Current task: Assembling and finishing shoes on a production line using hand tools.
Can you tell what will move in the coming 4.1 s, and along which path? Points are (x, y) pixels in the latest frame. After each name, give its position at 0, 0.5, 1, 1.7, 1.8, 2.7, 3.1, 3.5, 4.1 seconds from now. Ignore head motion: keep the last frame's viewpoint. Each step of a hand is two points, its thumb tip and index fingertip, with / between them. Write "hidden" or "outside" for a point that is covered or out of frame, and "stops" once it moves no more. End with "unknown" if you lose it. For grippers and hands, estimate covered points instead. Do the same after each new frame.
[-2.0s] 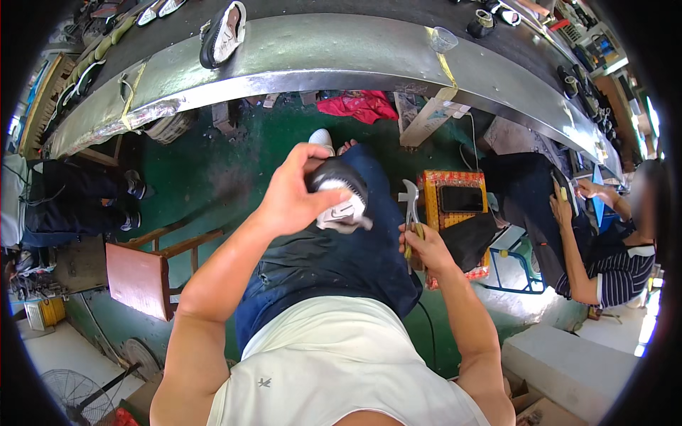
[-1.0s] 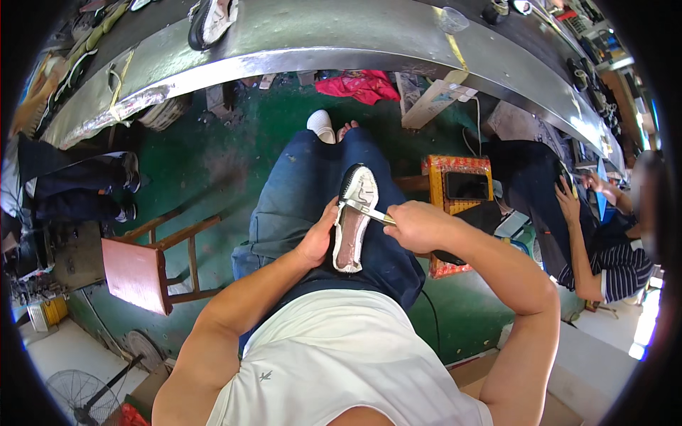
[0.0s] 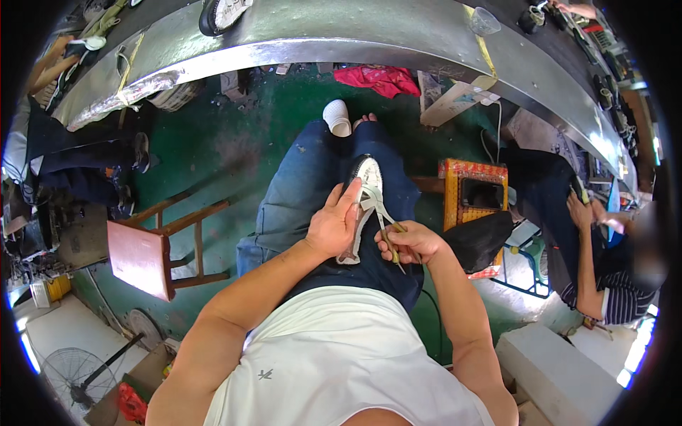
metal lasting pliers: (383, 219) (385, 189) (374, 216) (379, 192) (395, 188) (517, 63) (520, 62) (515, 61) (514, 89)
black loafer on a green last: (362, 208) (359, 211) (357, 214) (361, 212) (364, 209) outside outside outside outside
black loafer on a green last: (225, 13) (225, 13) (225, 13) (225, 13) (225, 13) (225, 13) (225, 13) (210, 38) (317, 184)
left hand: (354, 207)/(356, 179) (358, 211)/(360, 180) (361, 224)/(337, 183) (352, 244)/(336, 199) (354, 235)/(339, 189) outside outside outside (311, 156)/(317, 121)
right hand: (387, 236)/(378, 239) (388, 192)/(389, 208) (379, 231)/(386, 225) (384, 204)/(391, 221) (400, 191)/(401, 213) (517, 76)/(531, 73) (519, 74)/(533, 71) (517, 74)/(529, 72) (506, 101)/(498, 96)

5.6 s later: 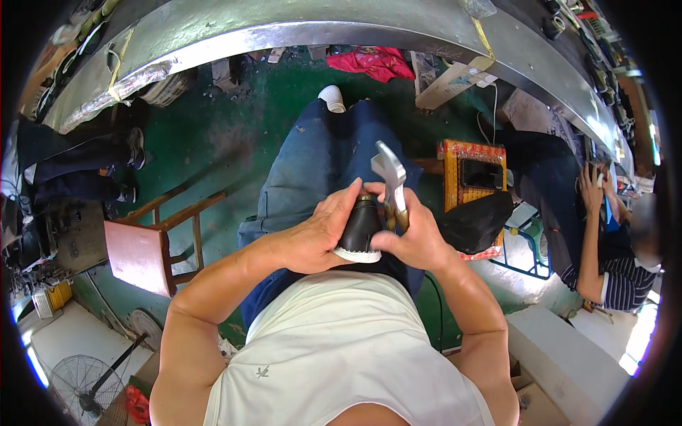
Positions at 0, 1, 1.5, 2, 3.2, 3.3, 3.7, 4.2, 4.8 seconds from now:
metal lasting pliers: (394, 192) (425, 154) (414, 198) (374, 216) (357, 222) (369, 223) (374, 183) (369, 151) (377, 184)
black loafer on a green last: (360, 227) (375, 199) (361, 197) (362, 200) (357, 182) (355, 184) (359, 187) (354, 190) (356, 194)
left hand: (360, 265)/(361, 180) (345, 167)/(361, 172) (352, 190)/(355, 189) (358, 238)/(339, 191) (321, 182)/(331, 182) (322, 184)/(330, 181) (340, 190)/(336, 177) (352, 199)/(353, 172) (340, 211)/(325, 188)
right hand: (372, 231)/(386, 188) (393, 206)/(407, 165) (397, 219)/(401, 213) (400, 221)/(394, 202) (358, 245)/(365, 241) (371, 247)/(376, 249) (388, 201)/(395, 191) (374, 168)/(384, 175) (378, 191)/(384, 210)

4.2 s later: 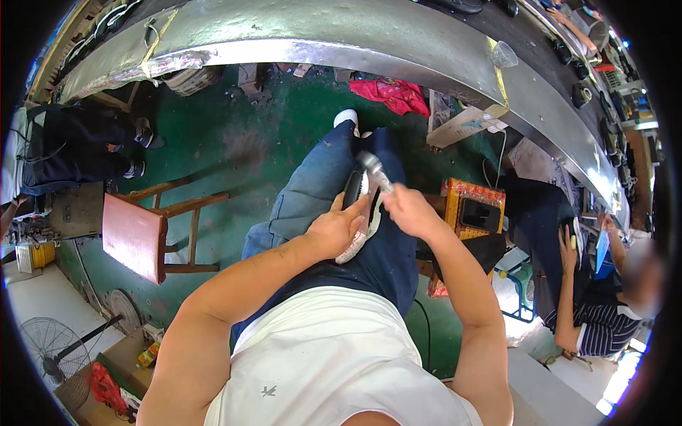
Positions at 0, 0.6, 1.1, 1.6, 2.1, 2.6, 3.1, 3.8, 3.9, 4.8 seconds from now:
metal lasting pliers: (380, 179) (383, 210) (377, 228) (421, 233) (402, 241) (389, 226) (387, 216) (406, 210) (407, 204) (389, 245)
black loafer on a green last: (359, 213) (360, 218) (362, 217) (361, 189) (364, 218) stops
left hand: (358, 221)/(362, 196) (345, 231)/(333, 207) (347, 245)/(337, 206) (356, 202)/(352, 147) (359, 185)/(365, 192) (353, 205)/(358, 198) (355, 203)/(355, 198) (373, 196)/(364, 194) (373, 197)/(364, 194) (375, 217)/(355, 192)
right hand: (383, 195)/(391, 203) (384, 217)/(386, 236) (378, 240)/(380, 252) (421, 240)/(410, 248) (406, 264)/(407, 257) (397, 254)/(399, 247) (391, 235)/(404, 236) (407, 225)/(400, 235) (407, 216)/(401, 228) (398, 261)/(406, 266)

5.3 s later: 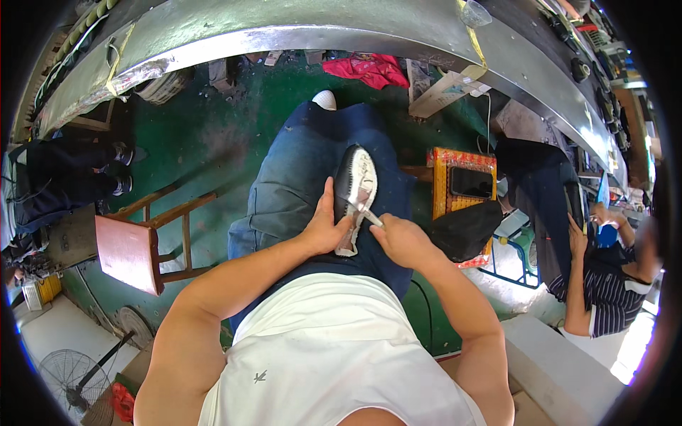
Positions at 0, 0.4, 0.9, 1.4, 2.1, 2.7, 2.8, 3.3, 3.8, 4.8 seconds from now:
metal lasting pliers: (370, 215) (359, 229) (404, 204) (517, 66) (515, 58) (519, 65) (517, 66) (514, 65) (504, 55) (354, 201)
black loafer on a green last: (355, 200) (348, 202) (350, 198) (316, 55) outside outside stops
black loafer on a green last: hidden hidden hidden outside outside outside outside outside outside (286, 166)
black loafer on a green last: hidden hidden hidden outside outside outside outside outside outside (190, 13)
left hand: (348, 220)/(321, 179) (343, 239)/(319, 181) (351, 180)/(329, 173) (307, 29)/(319, 36) outside outside outside outside outside/(202, 7) (283, 136)/(278, 104)
right hand: (375, 228)/(385, 229) (369, 243)/(379, 242) (406, 218)/(404, 231) (513, 81)/(525, 77) (517, 68)/(528, 68) (519, 74)/(530, 71) (519, 76)/(529, 72) (516, 71)/(527, 70) (509, 65)/(522, 63) (350, 232)/(354, 225)

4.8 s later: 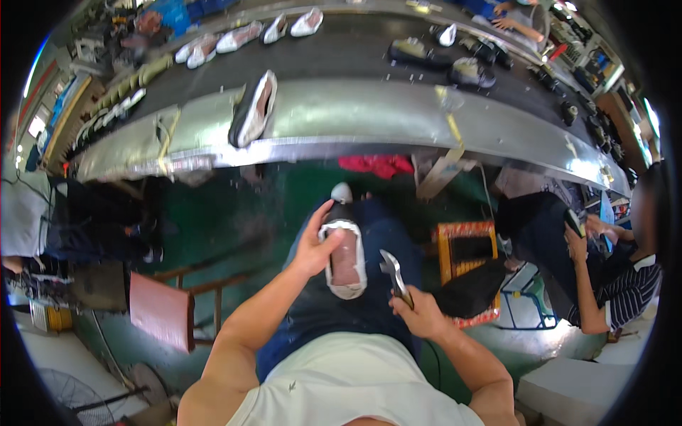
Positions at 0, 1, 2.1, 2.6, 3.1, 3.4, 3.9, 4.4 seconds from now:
metal lasting pliers: (395, 278) (372, 266) (372, 235) (416, 242) (412, 261) (390, 290) (384, 294) (365, 297)
black loafer on a green last: (344, 253) (354, 271) (353, 268) (352, 252) (365, 279) (366, 276) (372, 279) (358, 271)
left hand: (340, 229)/(331, 203) (352, 245)/(352, 225) (351, 240)/(351, 223) (352, 271)/(344, 216) (371, 268)/(364, 241) (351, 282)/(358, 269) (352, 304)/(352, 274) (333, 267)/(346, 270)
right hand: (394, 302)/(396, 297) (375, 280)/(368, 282) (367, 261)/(378, 264) (410, 258)/(406, 261) (407, 285)/(406, 277) (399, 312)/(400, 302) (403, 308)/(396, 288) (373, 317)/(378, 310)

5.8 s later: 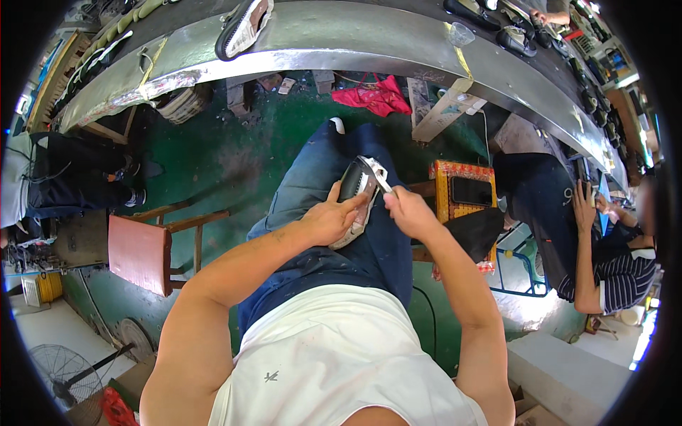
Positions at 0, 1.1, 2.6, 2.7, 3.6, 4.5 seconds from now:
metal lasting pliers: (382, 181) (418, 224) (387, 222) (392, 221) (381, 211) (379, 190)
black loafer on a green last: (358, 200) (366, 184) (369, 212) (374, 213) (362, 207) (364, 210)
left hand: (352, 215)/(362, 191) (351, 197)/(362, 135) (351, 213)/(346, 215) (355, 219)/(350, 217) (355, 209)/(344, 183) (357, 216)/(339, 186)
right hand: (384, 198)/(393, 203) (414, 238)/(403, 239) (402, 242)/(401, 229) (406, 245)/(412, 241) (384, 231)/(386, 229) (386, 199)/(392, 216)

